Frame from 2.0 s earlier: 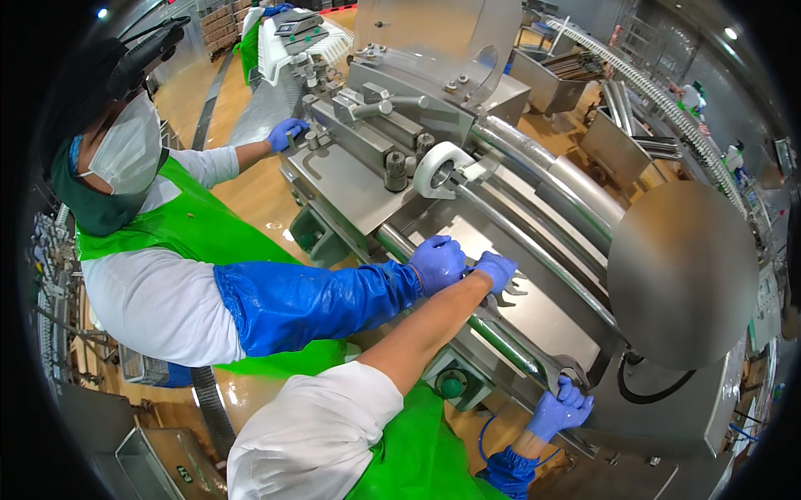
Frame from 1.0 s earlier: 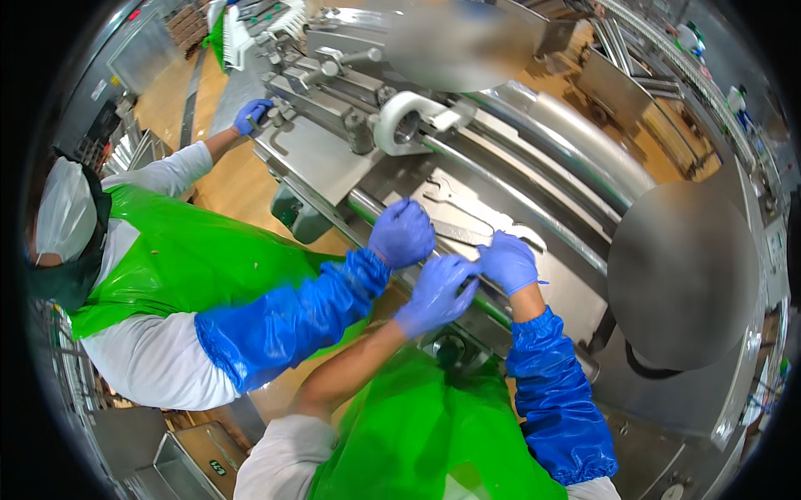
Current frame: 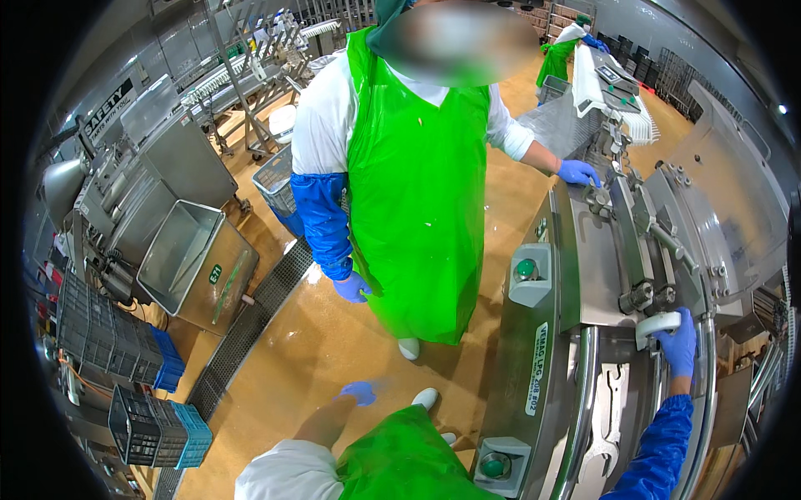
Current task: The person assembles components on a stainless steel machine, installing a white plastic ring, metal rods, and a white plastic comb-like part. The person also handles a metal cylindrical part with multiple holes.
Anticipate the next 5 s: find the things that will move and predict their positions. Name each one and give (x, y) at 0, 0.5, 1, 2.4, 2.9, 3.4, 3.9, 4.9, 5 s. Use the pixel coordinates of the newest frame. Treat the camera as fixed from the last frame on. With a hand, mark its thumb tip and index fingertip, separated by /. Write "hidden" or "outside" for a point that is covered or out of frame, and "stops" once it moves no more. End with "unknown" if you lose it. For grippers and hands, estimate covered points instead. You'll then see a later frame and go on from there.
orange belt with white teeth: hidden hidden hidden (131, 424) (131, 424) (131, 424) (153, 428) stops
orange belt with white teeth: hidden hidden hidden (134, 426) (134, 426) (134, 426) (157, 435) (153, 428) (152, 426)
left hand: (374, 395)/(370, 394) (381, 364)/(379, 362) (316, 429)/(310, 426) (131, 400)/(129, 370) (114, 391)/(119, 390) (116, 410)/(118, 409) (162, 419)/(169, 423) (151, 411)/(159, 416) (150, 410)/(158, 415)
right hand: (665, 333)/(679, 311) (668, 333)/(677, 319) (664, 326)/(674, 308) (163, 405)/(167, 412) (156, 418)/(161, 420) (149, 416)/(154, 416) (184, 440)/(190, 440) (177, 454)/(185, 457) (172, 450)/(180, 453)

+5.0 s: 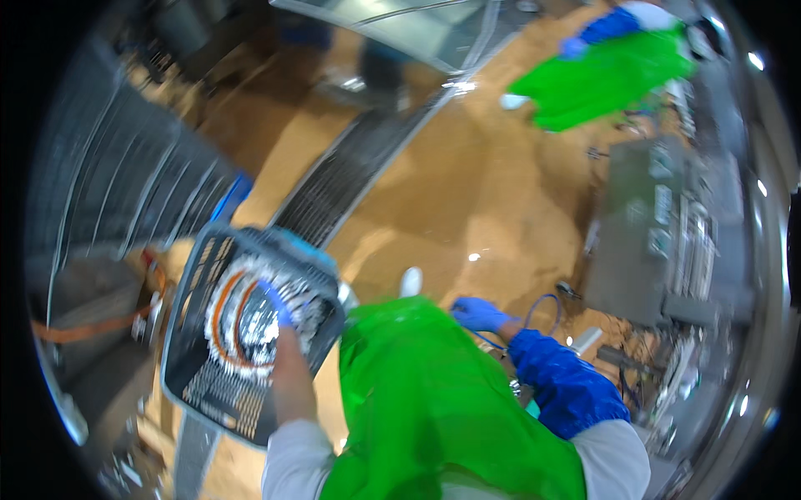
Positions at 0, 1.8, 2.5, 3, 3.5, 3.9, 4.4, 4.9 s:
orange belt with white teeth: (253, 312) (674, 184) (706, 149) (710, 168) (697, 178) (699, 172) stops
orange belt with white teeth: (263, 320) (637, 153) (643, 138) (684, 120) (678, 136) (679, 126) stops
left hand: (255, 284)/(279, 285) (656, 167)/(656, 176) (654, 121)/(654, 142) (703, 140)/(701, 142) (688, 153)/(688, 155) stops
right hand: (452, 315)/(454, 311) (685, 191)/(681, 188) (726, 165)/(723, 160) (719, 199)/(715, 200) (700, 209)/(698, 214) stops

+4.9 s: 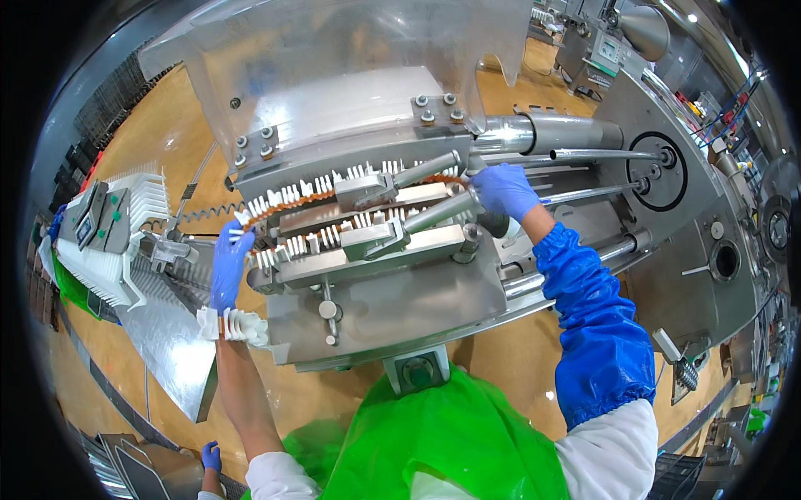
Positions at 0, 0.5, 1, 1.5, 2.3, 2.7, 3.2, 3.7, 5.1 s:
orange belt with white teeth: (338, 212) (337, 218) (339, 220) (334, 214) (323, 223) (318, 220) (324, 222) (322, 219) (333, 224)
orange belt with white teeth: (233, 327) (229, 305) (223, 309) (244, 314) (268, 401) (267, 368) (265, 355) (267, 360) (271, 372)
left hand: (246, 236)/(244, 221) (231, 234)/(233, 224) (228, 234)/(231, 232) (254, 233)/(257, 221) (205, 314)/(250, 307) (235, 256)/(232, 239) (240, 228)/(256, 229) (244, 234)/(247, 237) (218, 253)/(238, 249)
right hand: (479, 193)/(469, 183) (460, 188)/(458, 183) (438, 180)/(420, 146) (442, 158)/(440, 146) (466, 133)/(460, 98) (451, 97)/(442, 69) (483, 119)/(474, 103) (405, 123)/(401, 114) (390, 79)/(381, 78)

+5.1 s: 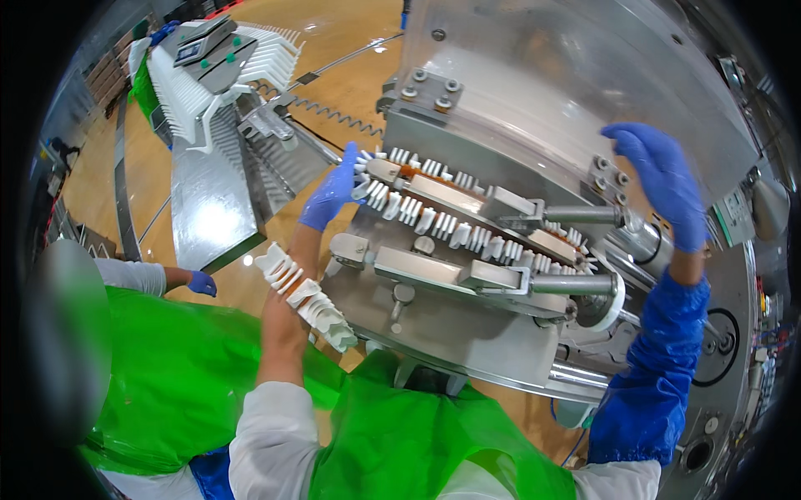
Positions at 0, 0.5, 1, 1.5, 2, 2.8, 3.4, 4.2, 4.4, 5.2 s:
orange belt with white teeth: (461, 211) (478, 205) stops
orange belt with white teeth: (304, 297) (305, 307) (310, 332) (327, 356) (320, 376) (333, 294) (358, 191) (471, 275) (472, 278) (449, 291)
left hand: (334, 158)/(353, 166) (322, 159)/(344, 164) (315, 181)/(342, 176) (341, 209)/(360, 214) (327, 214)/(353, 213) (459, 199)/(470, 207) (255, 158)/(264, 160) (338, 200)/(343, 184) (349, 224)/(363, 185) (325, 254)/(329, 239)
right hand: (620, 144)/(610, 134) (573, 202)/(574, 208) (580, 200)/(577, 201) (642, 222)/(631, 222) (345, 406)/(347, 369) (277, 234)/(278, 220) (544, 378)/(540, 362) (573, 326)/(588, 293) (608, 312)/(605, 275) (589, 322)/(574, 283)

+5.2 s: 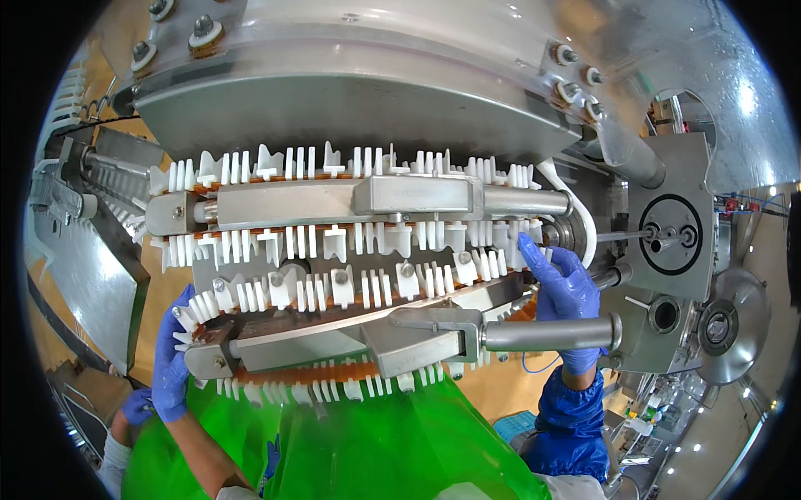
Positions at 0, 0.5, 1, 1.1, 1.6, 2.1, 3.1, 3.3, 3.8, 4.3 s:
orange belt with white teeth: (332, 206) (332, 206) (332, 206) (332, 206) (343, 203) (341, 206) (362, 196) (361, 195) (344, 210) (344, 210)
orange belt with white teeth: (350, 331) (345, 334) (351, 327) (351, 321) (353, 324) (347, 322) (353, 302) (359, 311) (348, 327) (359, 320)
left hand: (192, 349)/(187, 296) (211, 365)/(196, 318) (105, 253)/(115, 217) (158, 171)/(159, 140) (163, 185)/(160, 170) (149, 316)/(154, 284) (202, 179)/(207, 138) (200, 174)/(182, 136) (150, 332)/(146, 304) (176, 331)/(184, 312)
right hand: (552, 283)/(525, 242) (548, 279)/(503, 241) (530, 285)/(513, 246) (532, 286)/(517, 246) (526, 293)/(511, 235) (540, 286)/(517, 234) (520, 267)/(507, 230) (522, 274)/(521, 230) (544, 279)/(531, 228) (543, 278)/(536, 235)

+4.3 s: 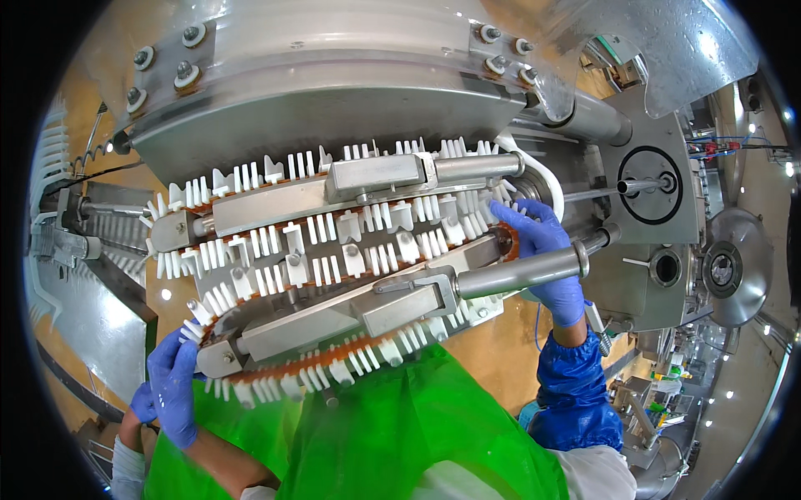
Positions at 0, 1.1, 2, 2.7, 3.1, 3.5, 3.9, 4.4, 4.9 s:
orange belt with white teeth: (319, 203) (322, 208) (332, 203) (313, 187) stops
orange belt with white teeth: (350, 306) (343, 316) (347, 301) (346, 312) (345, 295) (369, 282) (320, 279) (334, 288) (336, 319)
steel guide arm with tension lever: (405, 304) (405, 304) (405, 304) (405, 304) (405, 304) (405, 304) (405, 304) (405, 304) (401, 271)
left hand: (189, 349)/(194, 332) (149, 239)/(143, 212) (168, 209)/(169, 184) (194, 364)/(178, 326) (186, 362)/(177, 326) (164, 332)/(163, 312) (173, 329)/(173, 320) (192, 322)/(199, 302) (202, 342)/(185, 320)
right hand: (519, 243)/(501, 203) (509, 263)/(504, 211) (500, 247)/(498, 205) (512, 248)/(512, 227) (508, 248)/(508, 225) (511, 245)/(507, 221) (414, 349)/(407, 324) (244, 346)/(252, 321) (514, 254)/(515, 243)

